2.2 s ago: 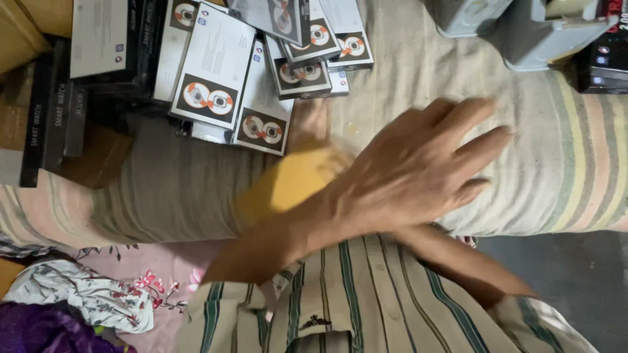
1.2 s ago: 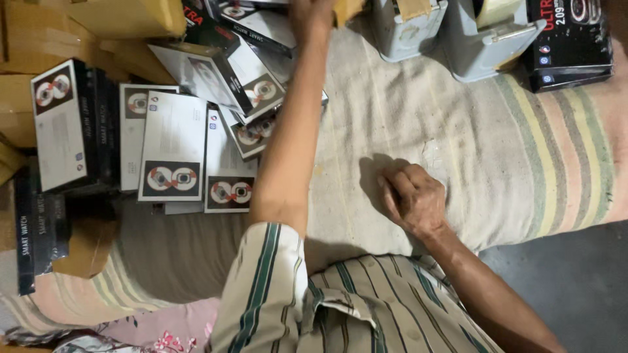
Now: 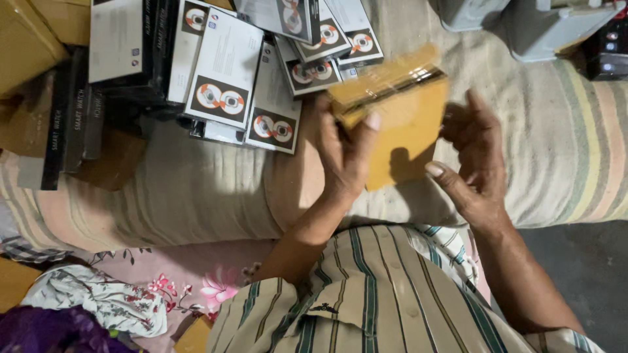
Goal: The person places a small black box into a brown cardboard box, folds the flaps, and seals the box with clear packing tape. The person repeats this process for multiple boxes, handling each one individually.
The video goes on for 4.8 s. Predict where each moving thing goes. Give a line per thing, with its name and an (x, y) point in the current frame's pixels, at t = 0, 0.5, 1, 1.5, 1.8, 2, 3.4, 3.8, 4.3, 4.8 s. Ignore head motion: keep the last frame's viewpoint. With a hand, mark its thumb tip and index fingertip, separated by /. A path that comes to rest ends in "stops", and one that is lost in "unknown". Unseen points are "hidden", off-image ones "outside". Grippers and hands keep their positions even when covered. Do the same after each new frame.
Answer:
flat brown cardboard box: (394, 123) (430, 122) (424, 168) (436, 191) (448, 139) (456, 124) (434, 126) (426, 124) (430, 124) (414, 132)
black and white smartwatch box: (280, 14) (280, 14) (280, 14) (279, 12) (436, 25) (576, 36) hidden hidden hidden hidden
left hand: (372, 117)/(354, 94) (404, 132)/(386, 99) (348, 150)/(379, 150) (368, 190)/(385, 185) (377, 122)/(398, 130) (396, 103)/(415, 110) (383, 99)/(395, 82) (401, 104)/(409, 89) (401, 126)/(404, 98) (400, 111)/(391, 84)
right hand: (428, 166)/(469, 101) (476, 90)/(468, 115) (464, 121)/(449, 132) (319, 23)/(321, 13) unknown

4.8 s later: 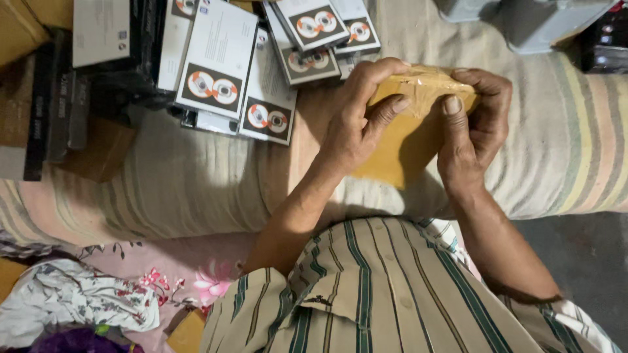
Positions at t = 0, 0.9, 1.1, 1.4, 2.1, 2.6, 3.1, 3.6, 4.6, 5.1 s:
flat brown cardboard box: (414, 126) (388, 150) (388, 150) (388, 150) (388, 150) (388, 150) (395, 145) (397, 148) (400, 156) (402, 152)
piece of packing tape: hidden outside outside outside (471, 30) (412, 74) (421, 69) (427, 89) (394, 92) (399, 92)
left hand: (404, 102)/(396, 74) (466, 18)/outside (466, 16)/outside outside (483, 13)/(462, 25) (403, 74)/(396, 68) (397, 103)/(390, 52) (393, 114)/(381, 88) (390, 106)/(363, 67) (387, 104)/(364, 79)
right hand: (450, 100)/(460, 86) outside unknown

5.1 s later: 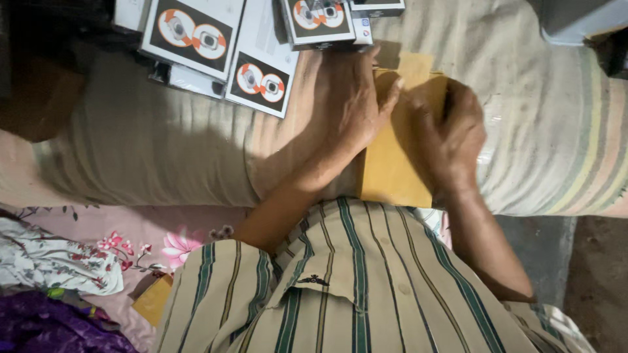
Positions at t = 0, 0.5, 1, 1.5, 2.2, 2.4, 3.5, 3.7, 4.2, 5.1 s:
flat brown cardboard box: (402, 137) (445, 99) (449, 120) (431, 134) (430, 143) (419, 128) (378, 121) (372, 117) (375, 119) (382, 128)
piece of packing tape: (415, 71) (465, 73) (461, 112) (436, 133) (441, 146) hidden hidden hidden hidden hidden
left hand: (398, 82)/(378, 48) (456, 97)/(429, 57) (448, 140)/(427, 115) (446, 136)/(417, 91) (402, 119)/(410, 107) (378, 131)/(385, 104) (376, 91)/(362, 82) (368, 87)/(354, 78) (361, 97)/(355, 83) (371, 180)/(373, 104)
right hand: (423, 98)/(450, 78) (476, 97)/(521, 69) (464, 125)/(507, 111) (487, 126)/(503, 110) (487, 160)/(478, 115) (458, 109)/(443, 71) (391, 100)/(410, 82) (382, 96)/(391, 84) (374, 99)/(386, 88) (364, 171)/(386, 109)

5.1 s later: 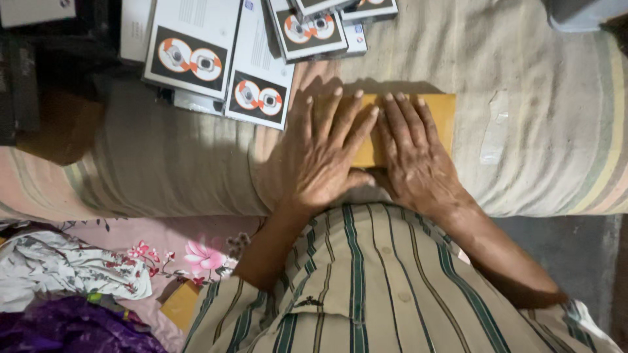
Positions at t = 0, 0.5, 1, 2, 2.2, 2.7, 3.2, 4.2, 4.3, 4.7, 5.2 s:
flat brown cardboard box: (385, 130) (386, 129) (398, 105) (398, 118) stops
left hand: (373, 185)/(370, 109) (365, 170)/(360, 113) (362, 147)/(355, 95) (389, 95)/(380, 84) (380, 89)/(377, 81) (378, 94)/(375, 80) (381, 92)/(377, 79) (386, 154)/(382, 91) (383, 153)/(388, 90) (386, 126)/(373, 84) (384, 99)/(379, 67)
right hand: (364, 176)/(383, 112) (380, 166)/(402, 111) (412, 140)/(434, 92) (399, 97)/(417, 77) (393, 88)/(403, 83) (399, 95)/(406, 81) (414, 106)/(418, 76) (390, 146)/(417, 87) (382, 153)/(401, 95) (403, 124)/(432, 74) (423, 105)/(430, 71)

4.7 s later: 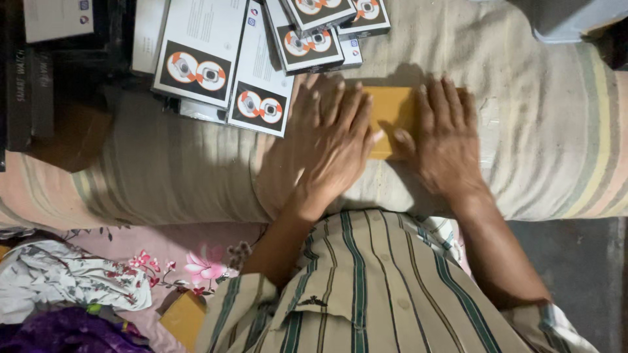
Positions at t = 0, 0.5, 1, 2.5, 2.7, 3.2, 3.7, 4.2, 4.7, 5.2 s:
flat brown cardboard box: (392, 123) (393, 124) (395, 125) (399, 127) (398, 126) (399, 127) (428, 112) (121, 340) hidden hidden
brown cardboard box with open flaps: hidden hidden hidden hidden hidden hidden hidden outside outside (459, 110)
left hand: (380, 134)/(367, 95) (378, 108)/(371, 79) (386, 112)/(369, 82) (380, 126)/(370, 89) (371, 120)/(371, 85) (379, 120)/(370, 87) (421, 165)/(408, 115) (398, 93)/(394, 71) outside (384, 154)/(428, 82)
right hand: (396, 131)/(422, 84) (414, 113)/(419, 81) (412, 111)/(423, 87) (409, 123)/(430, 90) (422, 121)/(430, 87) (422, 116)/(434, 87) (481, 110)/(496, 89) (270, 249)/(231, 209) (399, 156)/(388, 137) (540, 121)/(574, 103)

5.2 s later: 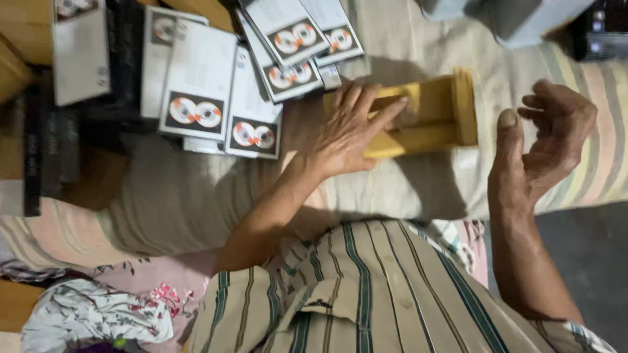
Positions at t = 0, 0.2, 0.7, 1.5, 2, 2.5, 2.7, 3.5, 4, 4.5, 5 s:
brown cardboard box with open flaps: (410, 118) (406, 117) (376, 128) (381, 151) (364, 155) (357, 176) (357, 181) (362, 134) (360, 150) (341, 156) (359, 153)
black and white Ultra smartwatch box: (286, 25) (286, 25) (286, 25) (286, 25) (286, 25) (286, 25) (285, 39) (412, 141) (423, 156) (400, 139) (389, 141)
left hand: (373, 166)/(402, 95) (379, 175)/(382, 113) (347, 157)/(329, 154) (381, 182)/(358, 138) (394, 207)/(369, 195) (354, 201)/(374, 143) (362, 161)/(376, 122) (389, 147)/(394, 112) (377, 174)/(361, 116) (413, 195)/(386, 78) (366, 182)/(377, 99)
right hand: (501, 118)/(529, 98) (434, 146)/(427, 134) (429, 122)/(438, 79) (436, 98)/(449, 99) (414, 83)/(419, 63) (335, 88)/(339, 41) (280, 78)/(300, 20) (497, 125)/(478, 115) (489, 160)/(492, 130) (450, 149)/(421, 139) (430, 172)/(438, 165)

